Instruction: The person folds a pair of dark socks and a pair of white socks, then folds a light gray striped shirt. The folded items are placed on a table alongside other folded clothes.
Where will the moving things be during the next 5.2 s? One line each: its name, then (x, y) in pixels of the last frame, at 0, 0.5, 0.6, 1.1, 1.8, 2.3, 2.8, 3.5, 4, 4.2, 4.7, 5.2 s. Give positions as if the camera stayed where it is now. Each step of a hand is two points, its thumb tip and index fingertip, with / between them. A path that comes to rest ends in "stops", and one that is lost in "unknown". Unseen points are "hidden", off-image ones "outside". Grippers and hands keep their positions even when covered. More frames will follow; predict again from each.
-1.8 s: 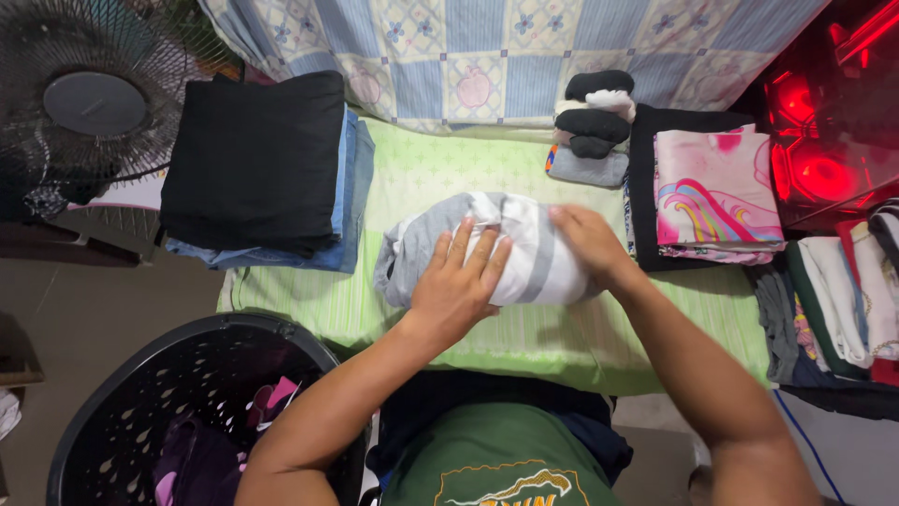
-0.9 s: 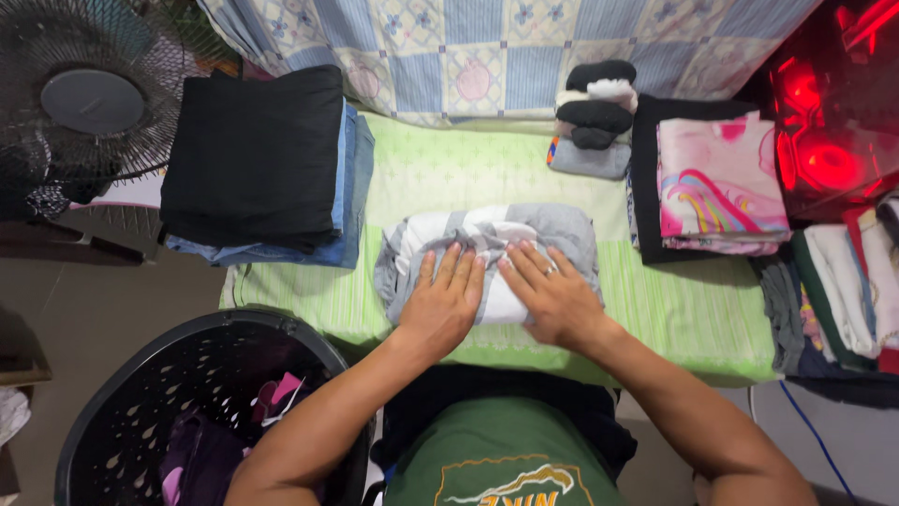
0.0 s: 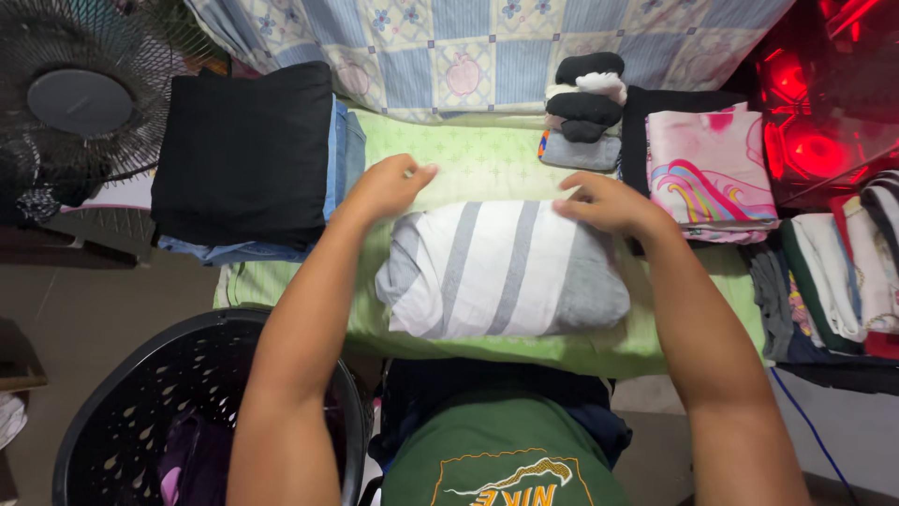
white and gray striped folded cloth: (501, 267) (506, 254) (508, 245) (501, 236) (504, 243) (501, 252) (499, 247) (508, 245) (513, 245) (516, 249) (513, 243) (506, 241)
left hand: (439, 177)/(418, 183) (421, 221)/(430, 222) (414, 208)/(431, 209) (416, 232)/(400, 223) (428, 201)/(392, 187) (439, 193)/(447, 216) (418, 184)/(413, 213) (425, 215)/(424, 222) (454, 194)/(461, 188) (455, 191)/(451, 189) (520, 243)/(510, 202) (501, 235)/(495, 201)
right hand: (559, 209)/(566, 186) (589, 213)/(577, 210) (601, 208)/(583, 210) (587, 244)/(601, 238) (585, 223)/(629, 200) (577, 210)/(556, 214) (583, 205)/(595, 217) (589, 216)/(593, 213) (504, 275)/(540, 202) (508, 270)/(543, 207) (508, 264)/(523, 206) (510, 262)/(527, 209)

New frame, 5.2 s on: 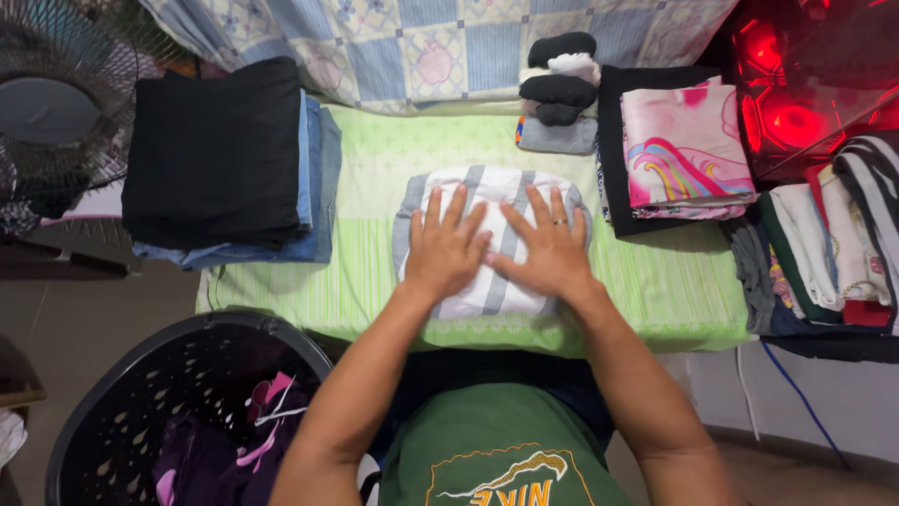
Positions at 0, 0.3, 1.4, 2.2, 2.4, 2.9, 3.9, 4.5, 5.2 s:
white and gray striped folded cloth: (490, 240) (491, 244) (488, 213) (450, 208) (444, 207) (446, 197) (444, 177) (449, 166) (447, 169)
left hand: (485, 235)/(478, 201) (472, 202)/(447, 163) (433, 191)/(446, 189) (404, 206)/(419, 196) (403, 213)/(396, 207) (458, 228)/(443, 183) (488, 241)/(488, 233) (453, 215)/(465, 187) (476, 262)/(486, 200)
right hand: (496, 261)/(510, 207) (513, 227)/(533, 171) (518, 235)/(522, 189) (493, 260)/(504, 224) (488, 263)/(501, 227) (463, 215)/(463, 176) (542, 228)/(485, 223) (509, 266)/(451, 271) (534, 272)/(523, 263)

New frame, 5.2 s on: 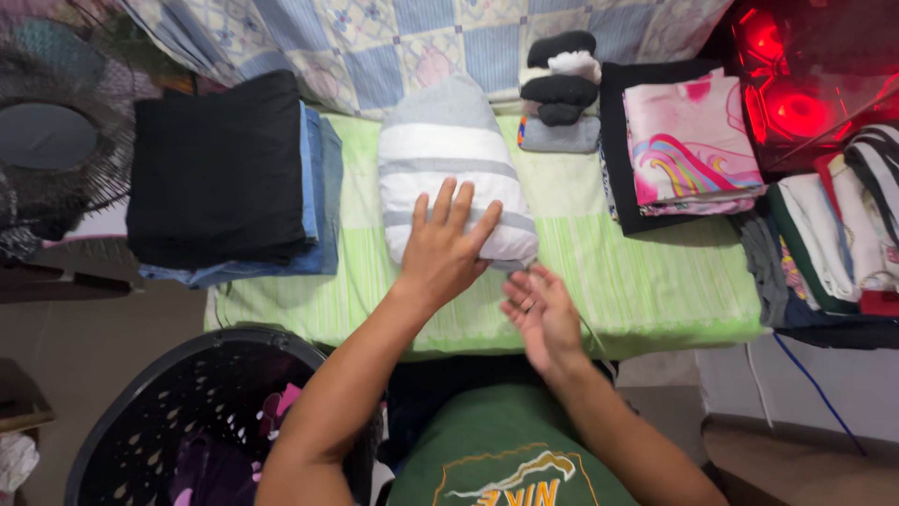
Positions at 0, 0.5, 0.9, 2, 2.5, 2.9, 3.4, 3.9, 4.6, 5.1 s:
white and gray striped folded cloth: (454, 176) (453, 180) (455, 176) (458, 213) (461, 205) (458, 206) (452, 203) (455, 294) stops
left hand: (484, 267)/(493, 205) (400, 232)/(413, 245) (408, 225)/(405, 219) (490, 284)/(509, 265) (459, 200)/(447, 163) (457, 212)/(445, 179) (459, 255)/(451, 209) (161, 210)/(118, 204) (150, 202)/(193, 210) (139, 183)/(188, 196)
right hand: (541, 276)/(530, 267) (546, 199)/(518, 228) (501, 224)/(507, 209) (465, 149)/(481, 149) (462, 201)/(465, 159) (464, 202)/(468, 166) (458, 223)/(457, 186) (360, 185)/(373, 176) (293, 159)/(313, 181) (305, 137)/(296, 167)

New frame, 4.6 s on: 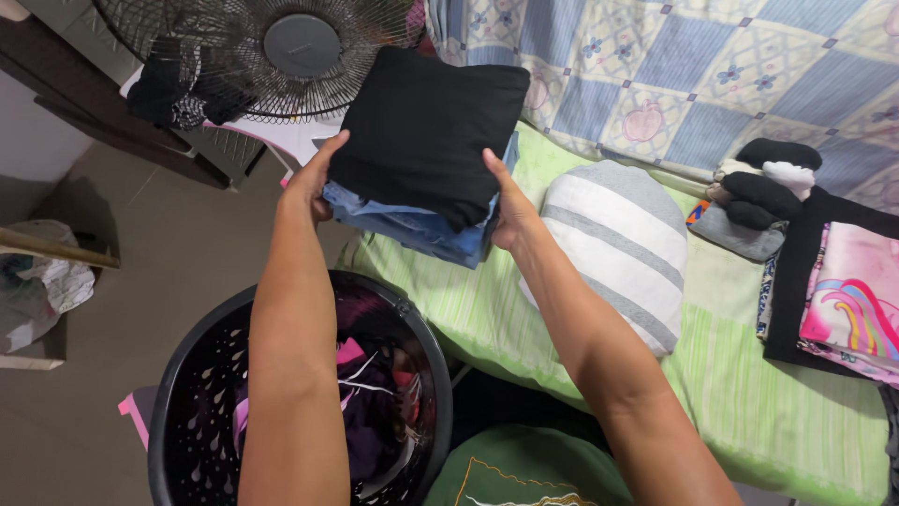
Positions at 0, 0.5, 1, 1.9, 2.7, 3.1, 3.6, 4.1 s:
white and gray striped folded cloth: (611, 253) (611, 253) (611, 253) (611, 253) (611, 253) (611, 253) (583, 343) (581, 344)
stack of folded black clothes and jeans: (424, 152) (438, 142) (604, 177) (657, 247) (627, 255) (622, 251) stops
left hand: (345, 132)/(362, 152) (358, 117)/(374, 141) (493, 160)/(502, 156) (610, 209)/(595, 148) (644, 239)/(640, 190) (578, 210)/(547, 154) (561, 202)/(560, 232) (552, 204)/(564, 219)
right hand: (489, 151)/(474, 172) (516, 138)/(478, 157) (717, 206)/(664, 194) (729, 247)/(746, 201) (654, 241)/(665, 204) (698, 248)/(710, 238) (723, 259)/(659, 261) (714, 265)/(658, 255)

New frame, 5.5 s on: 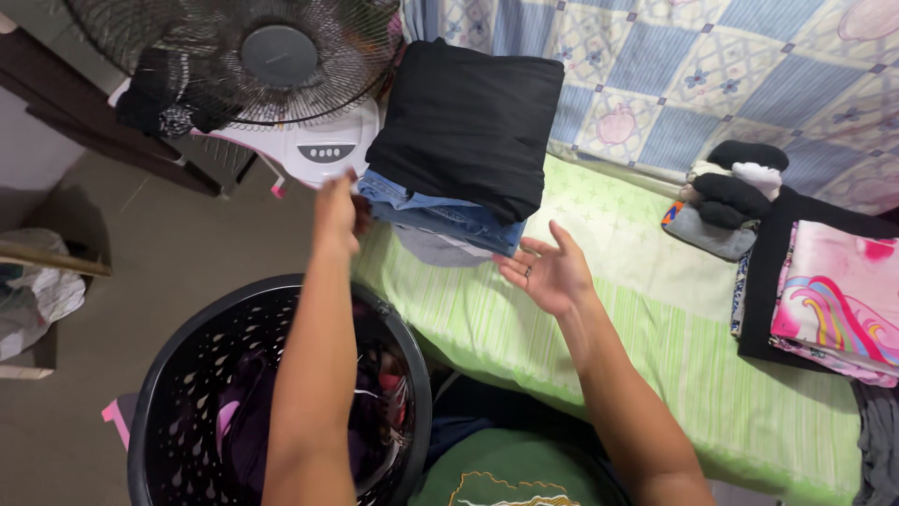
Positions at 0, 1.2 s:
white and gray striped folded cloth: (442, 249) (414, 230)
left hand: (348, 170)/(358, 180) (334, 192)/(320, 179)
right hand: (554, 224)/(517, 240) (556, 207)/(558, 203)

